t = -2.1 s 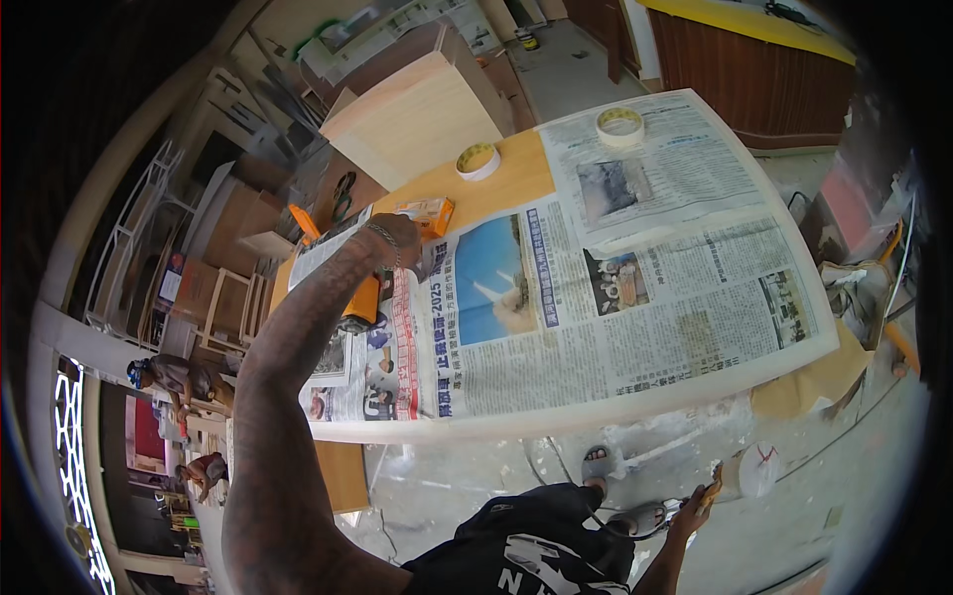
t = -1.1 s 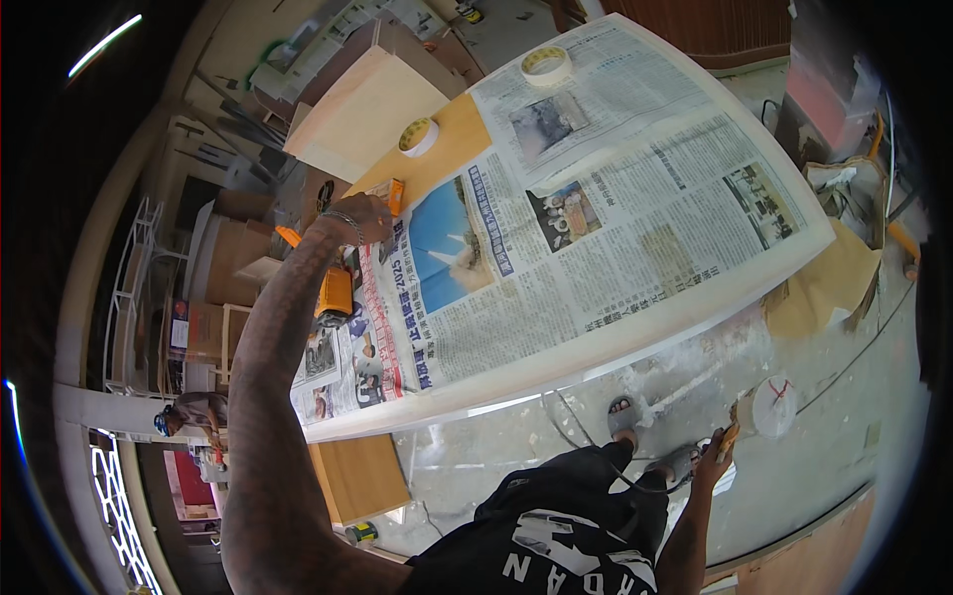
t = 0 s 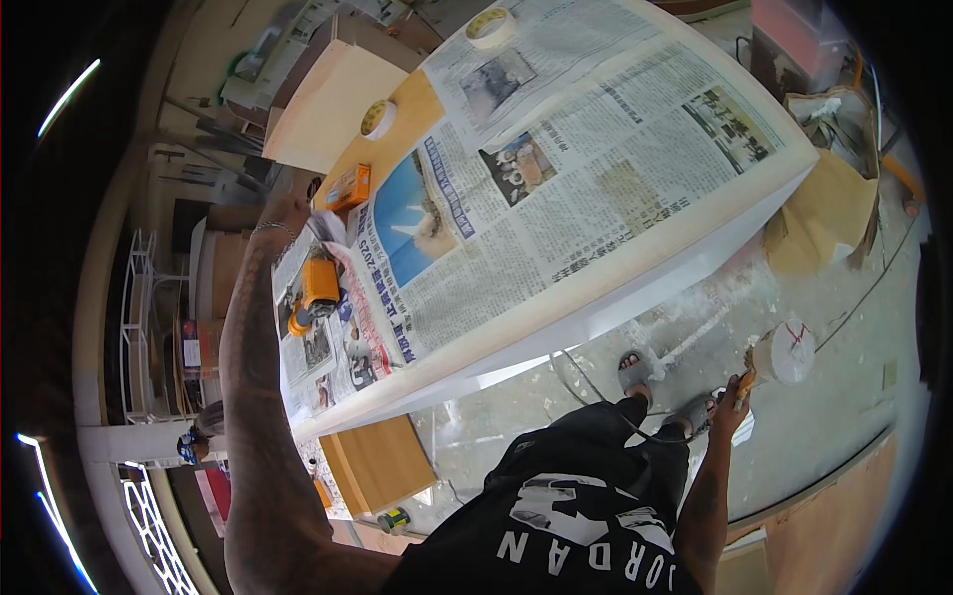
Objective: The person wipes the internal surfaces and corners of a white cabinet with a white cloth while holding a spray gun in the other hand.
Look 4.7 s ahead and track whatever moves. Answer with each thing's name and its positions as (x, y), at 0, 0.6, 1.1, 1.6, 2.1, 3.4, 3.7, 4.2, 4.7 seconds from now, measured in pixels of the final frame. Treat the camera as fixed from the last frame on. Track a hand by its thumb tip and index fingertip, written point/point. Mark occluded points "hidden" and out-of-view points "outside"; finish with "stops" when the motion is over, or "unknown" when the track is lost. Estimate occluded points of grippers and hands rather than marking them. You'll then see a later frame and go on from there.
orange spray gun with white cup and hose: (762, 364) (754, 346) (752, 358) (759, 342) (724, 345) (741, 316) (716, 299) (695, 299) (734, 298)
white cloth: (325, 225) (271, 191) (348, 346) (578, 280) (592, 283) (692, 272) (668, 282) (626, 303) (690, 267)
left hand: (306, 205)/(300, 208) (224, 194)/(226, 194) (323, 340)/(313, 315) (585, 280)/(570, 274) (604, 278)/(593, 267) (704, 277)/(704, 260) (682, 291)/(676, 270) (644, 304)/(631, 287) (707, 277)/(701, 255)
right hand: (735, 374)/(735, 373) (724, 359)/(725, 357) (725, 370)/(729, 366) (735, 357)/(736, 354) (712, 362)/(713, 357) (726, 338)/(729, 338) (708, 326)/(711, 331) (694, 324)/(698, 319) (719, 324)/(723, 331)

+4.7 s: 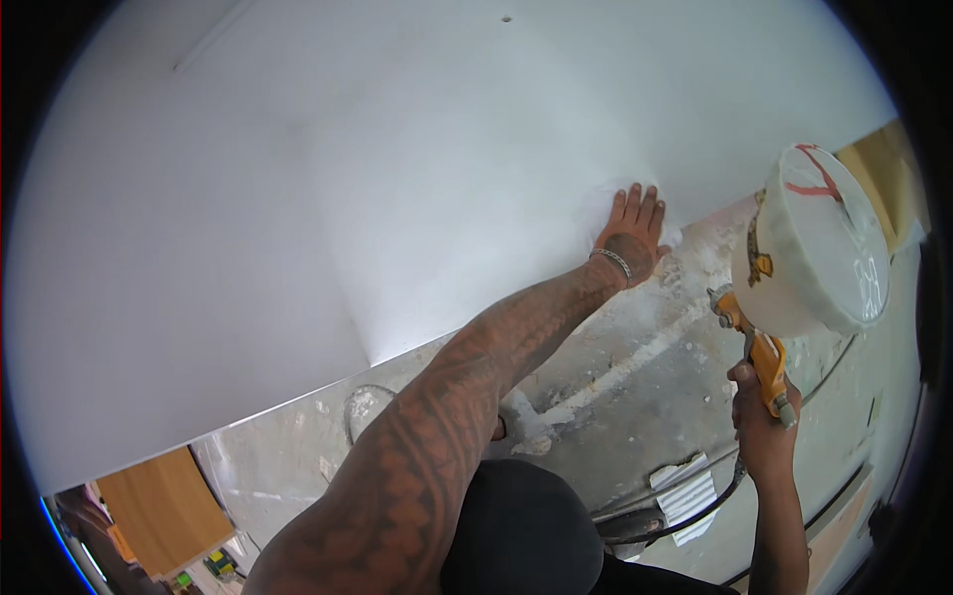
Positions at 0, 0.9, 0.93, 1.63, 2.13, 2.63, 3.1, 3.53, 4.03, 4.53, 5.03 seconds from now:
orange spray gun with white cup and hose: (782, 290) (546, 290) (551, 286) (555, 282) (575, 209) (531, 206) (614, 190) (691, 183) (764, 275) (763, 277) (751, 253)
white cloth: (628, 219) (400, 301) (398, 296) (386, 290) (357, 158) (395, 304) (336, 151) (472, 50) (586, 140) (632, 233) (614, 258)
left hand: (666, 242)/(655, 196) (399, 279)/(372, 270) (397, 272)/(371, 263) (402, 282)/(372, 261) (376, 144)/(361, 126) (413, 310)/(392, 283) (348, 137)/(327, 139) (491, 37)/(468, 28) (613, 146)/(593, 114) (662, 242)/(654, 208) (622, 288)/(635, 272)
right hand: (741, 360)/(738, 375) (570, 374)/(573, 338) (572, 369)/(576, 333) (574, 364)/(581, 341) (567, 276)/(576, 281) (530, 273)/(543, 286) (582, 251)/(587, 268) (632, 228)/(640, 243) (706, 320)/(717, 332) (713, 331)/(719, 344) (706, 333)/(712, 345)

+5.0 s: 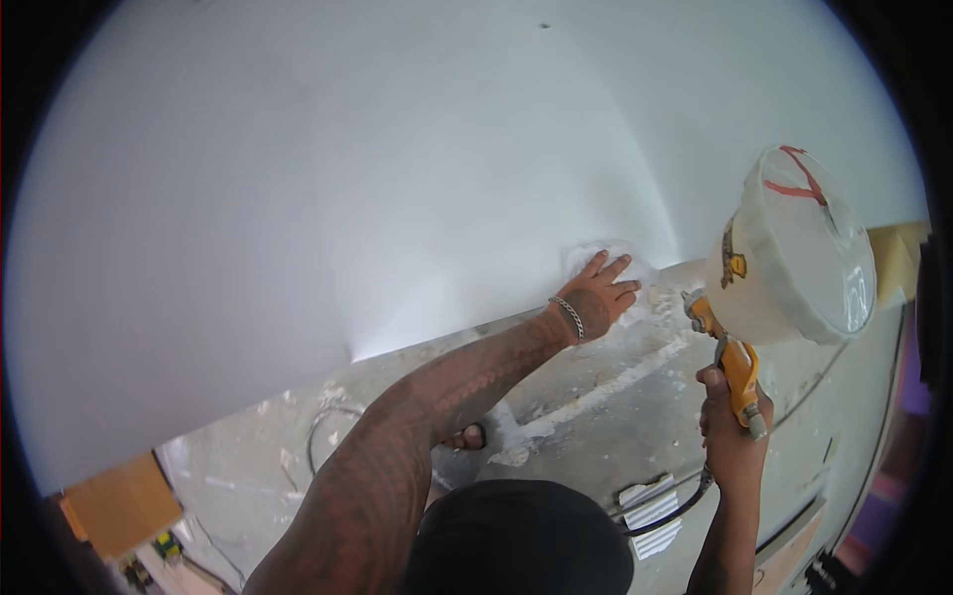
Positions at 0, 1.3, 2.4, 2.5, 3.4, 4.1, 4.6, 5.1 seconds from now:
orange spray gun with white cup and hose: (759, 297) (606, 293) (711, 319) (693, 309) (565, 311) (487, 387) (689, 331) (793, 283)
white cloth: (608, 275) (384, 312) (562, 277) (556, 269) (455, 300) (388, 311) (505, 289) (547, 273)
left hand: (612, 307)/(626, 293) (391, 329)/(358, 304) (571, 299)/(584, 291) (566, 299)/(582, 289) (470, 328)/(491, 318) (422, 353)/(424, 314) (514, 312)/(544, 276) (556, 301)/(589, 269)
right hand: (709, 367)/(709, 377) (598, 382)/(598, 333) (687, 376)/(682, 388) (676, 367)/(674, 378) (568, 371)/(573, 383) (508, 441)/(505, 419) (668, 381)/(672, 372) (765, 304)/(753, 305)

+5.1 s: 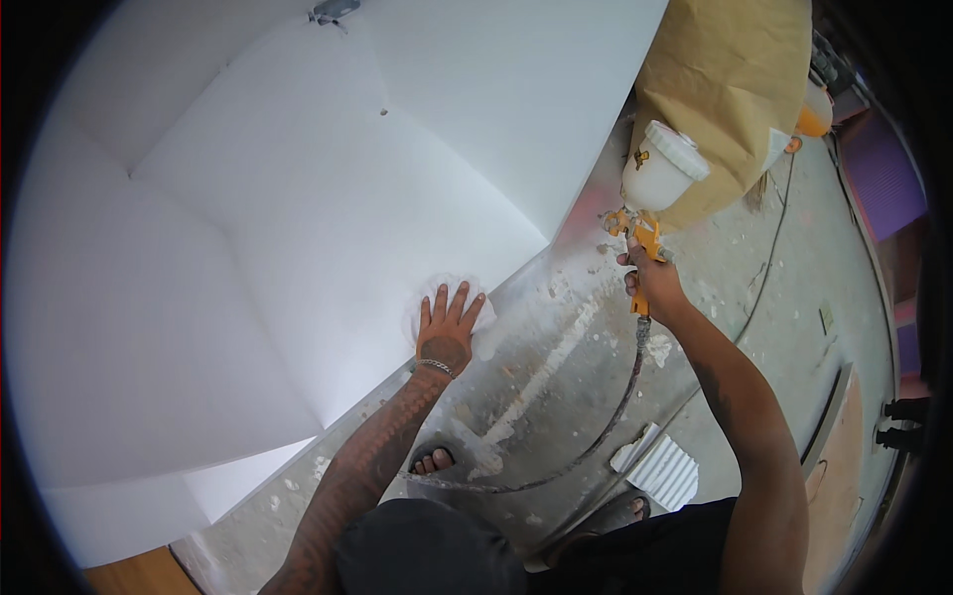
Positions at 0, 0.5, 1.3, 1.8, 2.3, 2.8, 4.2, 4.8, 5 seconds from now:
orange spray gun with white cup and hose: (648, 204) (634, 202) (599, 173) (648, 180) (634, 182) (629, 190) (505, 203) (418, 172) (361, 166)
white cloth: (451, 309) (441, 309) (421, 314) (425, 312) (430, 310) (463, 282) hidden (335, 171) (259, 240)
left hand: (469, 328)/(480, 291) (448, 337)/(462, 299) (427, 345)/(447, 313) (432, 344)/(452, 313) (440, 341)/(460, 310) (480, 305)/(480, 264) (497, 220)/(504, 192) (340, 175)/(338, 158) (266, 240)/(256, 225)
right hand: (631, 236)/(626, 244) (621, 227)/(611, 236) (588, 200)/(577, 215) (632, 209)/(629, 212) (626, 211)/(619, 218) (620, 219)/(611, 228) (533, 260)/(521, 250) (430, 210)/(436, 206) (370, 206)/(386, 219)

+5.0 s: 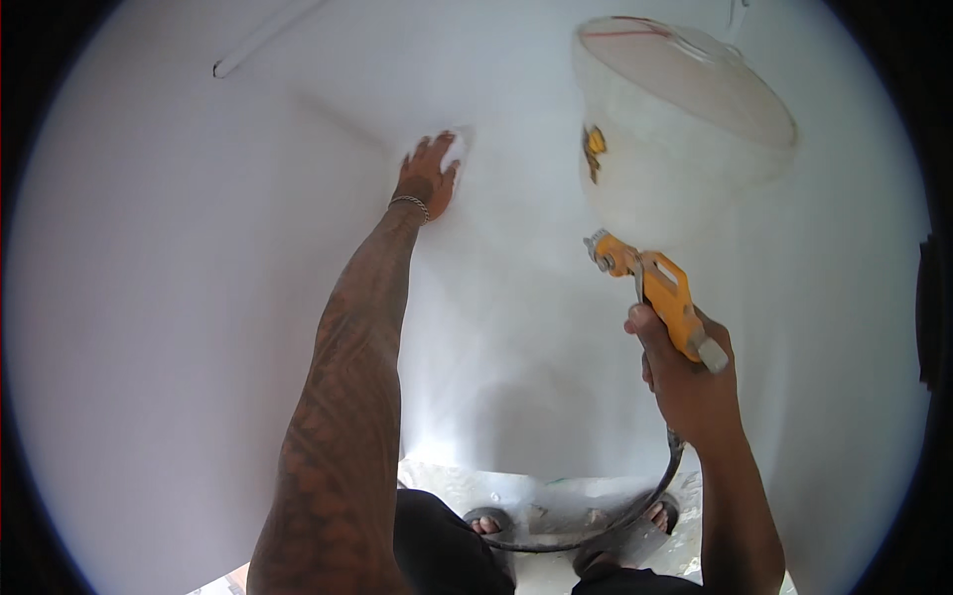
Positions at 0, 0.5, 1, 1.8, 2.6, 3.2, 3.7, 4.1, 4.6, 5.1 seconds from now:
orange spray gun with white cup and hose: (663, 216) (586, 314) (612, 361) (715, 416) (725, 441) (762, 434) (771, 451) (783, 447) (783, 460) (795, 474)
white cloth: (444, 153) (427, 275) (455, 374) (478, 299) (437, 257) (446, 202) (528, 163) (696, 246) (692, 438) (729, 317)
left hand: (453, 159)/(449, 130) (438, 286)/(415, 258) (468, 387)/(448, 352) (501, 305)/(478, 273) (452, 258)/(427, 229) (467, 206)/(446, 180) (553, 139)/(515, 130) (721, 265)/(722, 224) (678, 461)/(706, 455) (730, 341)/(739, 316)
right hand: (635, 306)/(639, 330) (582, 393)/(598, 406) (601, 442)/(618, 440) (674, 480)/(677, 484) (672, 504)/(675, 506) (706, 475)/(700, 470) (709, 500)/(715, 488) (721, 494)/(725, 491) (726, 504)/(731, 500) (739, 514)/(748, 511)

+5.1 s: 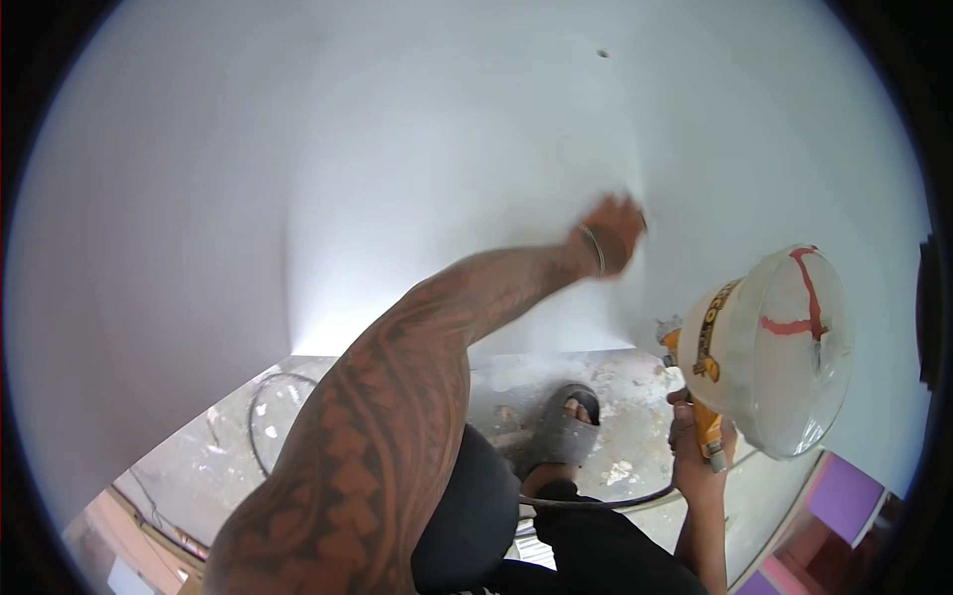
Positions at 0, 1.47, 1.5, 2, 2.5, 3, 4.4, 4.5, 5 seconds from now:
orange spray gun with white cup and hose: (727, 364) (592, 281) (624, 282) hidden outside (261, 501) (68, 354) (62, 336) (62, 317)
white cloth: (621, 220) (266, 363) (196, 413) hidden hidden (218, 341) (143, 269) (115, 260) (113, 329)
left hand: (623, 243)/(632, 222) (270, 401)/(248, 381) (223, 432)/(181, 433) unknown
right hand: (676, 406)/(679, 405) (514, 437)/(488, 397) (511, 469)/(470, 402) unknown

